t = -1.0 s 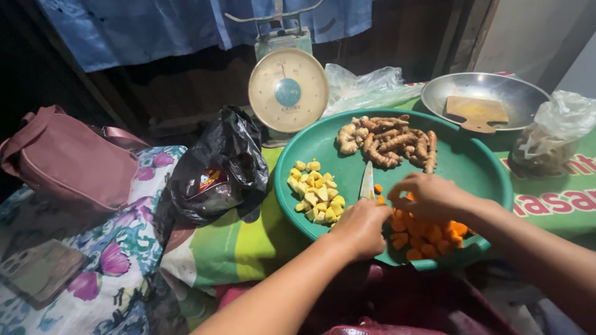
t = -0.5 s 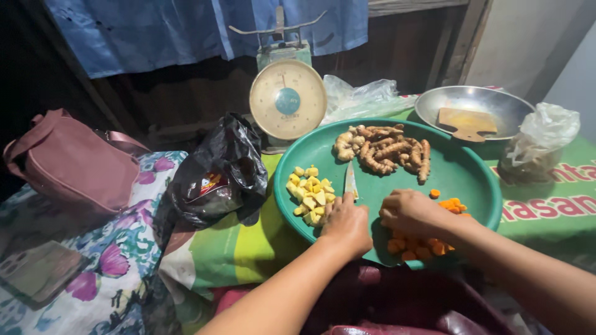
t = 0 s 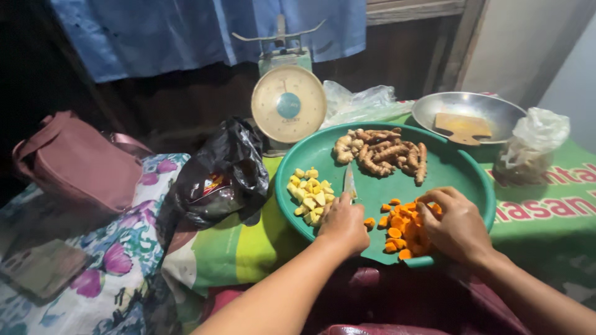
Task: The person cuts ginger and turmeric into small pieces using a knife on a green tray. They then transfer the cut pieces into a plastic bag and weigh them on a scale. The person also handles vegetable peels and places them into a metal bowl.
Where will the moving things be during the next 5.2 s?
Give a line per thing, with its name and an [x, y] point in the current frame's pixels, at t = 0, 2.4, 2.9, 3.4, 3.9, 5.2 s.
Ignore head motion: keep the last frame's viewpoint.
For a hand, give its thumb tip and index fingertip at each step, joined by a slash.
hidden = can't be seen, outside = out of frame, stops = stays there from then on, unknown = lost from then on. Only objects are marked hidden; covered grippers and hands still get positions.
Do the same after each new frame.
kitchen knife with white handle: [349, 190] [366, 139] [408, 142] [491, 162] [480, 154] [504, 176]
small wooden cutting board: [463, 128] [515, 193] [509, 196] stops
shallow metal bowl: [469, 118] [469, 118] [469, 118] [469, 118] [469, 118] [391, 125]
pile of orange turmeric slices: [409, 229] [418, 237] stops
left hand: [361, 231]/[358, 219] [369, 192]/[368, 187] [410, 182]/[401, 176] [406, 184]/[404, 181] [407, 188]/[404, 183] [350, 180]/[354, 173]
right hand: [420, 209]/[420, 204] [521, 194]/[521, 198] [407, 165]/[399, 174] [507, 192]/[517, 192] [494, 172]/[513, 170] [436, 165]/[436, 155]

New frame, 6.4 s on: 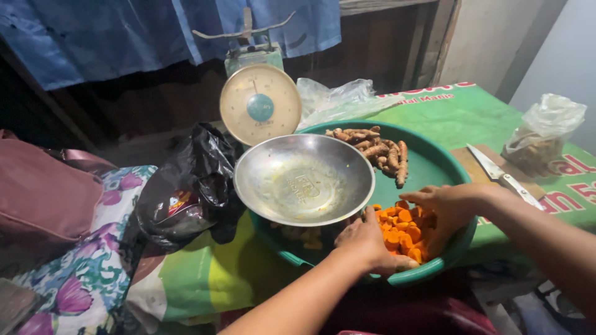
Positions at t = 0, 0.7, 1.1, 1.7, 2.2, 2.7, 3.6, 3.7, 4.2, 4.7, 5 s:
pile of orange turmeric slices: [404, 231] [408, 215] [419, 188] [332, 186] [332, 206] [322, 204] stops
left hand: [414, 268]/[365, 204] [414, 234]/[393, 200] [422, 205]/[404, 180] [341, 197]/[336, 182] [331, 191]/[324, 176] [349, 221]/[352, 214] [340, 222]/[343, 216] [346, 225]/[349, 219] [386, 256]/[385, 254] [375, 258]/[373, 253] [373, 258]/[374, 252]
right hand: [439, 257]/[403, 194] [422, 236]/[393, 203] [431, 209]/[406, 176] [355, 193]/[332, 173] [355, 184]/[338, 167] [380, 207]/[374, 200] [372, 259]/[377, 235] [372, 267]/[372, 249] [393, 261]/[392, 245] [394, 252]/[389, 247] [390, 197]/[384, 187]

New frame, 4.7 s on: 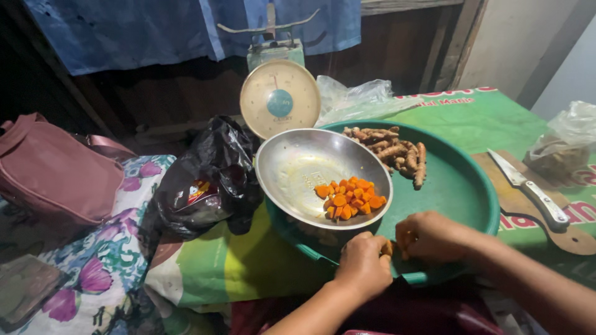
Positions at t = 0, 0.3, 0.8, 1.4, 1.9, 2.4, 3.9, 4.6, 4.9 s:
shallow metal bowl: [323, 179] [323, 179] [323, 179] [323, 179] [323, 179] [323, 179] [372, 177] [297, 52] outside
pile of orange turmeric slices: [350, 198] [350, 198] [350, 198] [350, 198] [350, 198] [350, 198] [373, 197] [297, 62] outside
left hand: [387, 259]/[385, 253] [385, 258]/[386, 253] [380, 257]/[379, 255] [393, 257]/[384, 242] [394, 253]/[402, 245] [353, 191]/[353, 180] [316, 198]/[314, 178] [241, 69]/[230, 65] outside
right hand: [405, 254]/[400, 249] [404, 198]/[399, 188] [347, 187]/[334, 178] [424, 244]/[421, 221] [399, 255]/[405, 247] [359, 192]/[357, 180] [376, 179]/[362, 169] [361, 50]/[354, 56] outside

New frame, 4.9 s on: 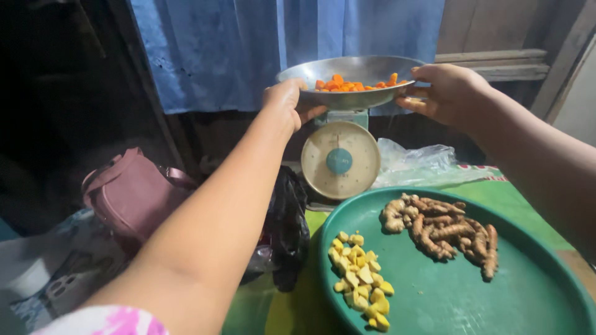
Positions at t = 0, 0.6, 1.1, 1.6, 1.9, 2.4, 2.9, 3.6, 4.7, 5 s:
shallow metal bowl: [352, 82] [344, 84] [338, 87] [344, 88] [336, 85] [340, 84] [372, 83] [476, 229] [524, 245] [532, 248]
pile of orange turmeric slices: [354, 86] [336, 84] [334, 87] [334, 87] [334, 87] [338, 90] [373, 93] [477, 245] [514, 301] [517, 321]
left hand: [306, 82]/[307, 81] [304, 80]/[307, 81] [286, 91]/[293, 100] [289, 131]/[291, 132] [299, 93]/[303, 104] [314, 88]/[313, 88] [341, 99]/[331, 94] [437, 276]/[417, 236] [450, 281]/[452, 278] [447, 280]/[453, 278]
right hand: [416, 71]/[411, 76] [393, 74]/[388, 77] [390, 103]/[384, 108] [373, 144]/[369, 149] [386, 80]/[378, 103] [369, 87]/[365, 89] [414, 105]/[403, 106] [570, 257]/[546, 261] outside/[573, 266] outside/[586, 280]

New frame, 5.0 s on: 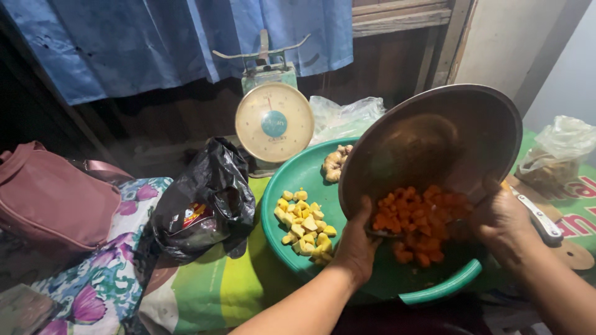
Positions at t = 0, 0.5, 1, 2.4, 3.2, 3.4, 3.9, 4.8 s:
shallow metal bowl: [430, 160] [454, 155] [483, 155] [361, 149] [354, 158] stops
pile of orange turmeric slices: [419, 219] [422, 227] [403, 244] stops
pile of yellow ginger chunks: [304, 224] [304, 224] [304, 224] [304, 224] [306, 235] [305, 231] [297, 221] [342, 176]
left hand: [364, 200]/[375, 199] [385, 203]/[396, 204] [398, 207]/[411, 217] [353, 227]/[349, 212] [288, 224]/[299, 188] [291, 229]/[303, 190] [294, 223]/[307, 210] [340, 171]/[345, 170]
right hand: [483, 173]/[474, 179] [470, 195]/[473, 187] [477, 199]/[494, 182] [404, 163]/[400, 169] [316, 273]/[330, 212] [307, 269]/[320, 202] [298, 238]/[293, 209] [349, 180]/[344, 161]

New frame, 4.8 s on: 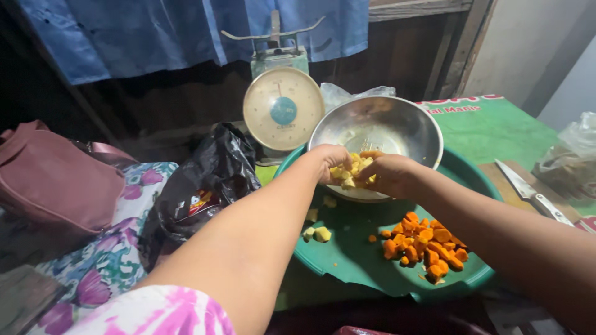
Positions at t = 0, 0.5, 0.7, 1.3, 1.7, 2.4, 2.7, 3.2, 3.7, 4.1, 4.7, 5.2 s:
shallow metal bowl: [375, 148] [375, 148] [375, 148] [375, 148] [375, 148] [375, 148] [375, 148] [375, 148] [387, 151] [385, 153] [349, 141] [316, 119]
pile of yellow ginger chunks: [353, 170] [360, 185] [347, 188] [358, 178] [358, 178] [358, 178] [349, 175] [370, 175] [365, 174] [364, 175] [340, 131] [333, 120]
left hand: [352, 165]/[356, 165] [332, 158]/[333, 159] [306, 181]/[309, 179] [311, 216]/[309, 212] [306, 248]/[304, 226] [323, 225]/[331, 216] [347, 171]/[348, 169] [376, 144]/[369, 149] [328, 174]/[311, 172] [338, 186]/[341, 177] [309, 119]/[306, 113] [282, 115]/[292, 111]
right hand: [361, 176]/[357, 155] [388, 170]/[369, 152] [357, 183]/[338, 171] [318, 209]/[317, 197] [316, 248]/[315, 226] [322, 228]/[311, 218] [351, 177]/[346, 175] [393, 146]/[387, 139] [434, 161]/[455, 136] [430, 173]/[433, 166] [419, 142]/[409, 148] [396, 118]/[391, 123]

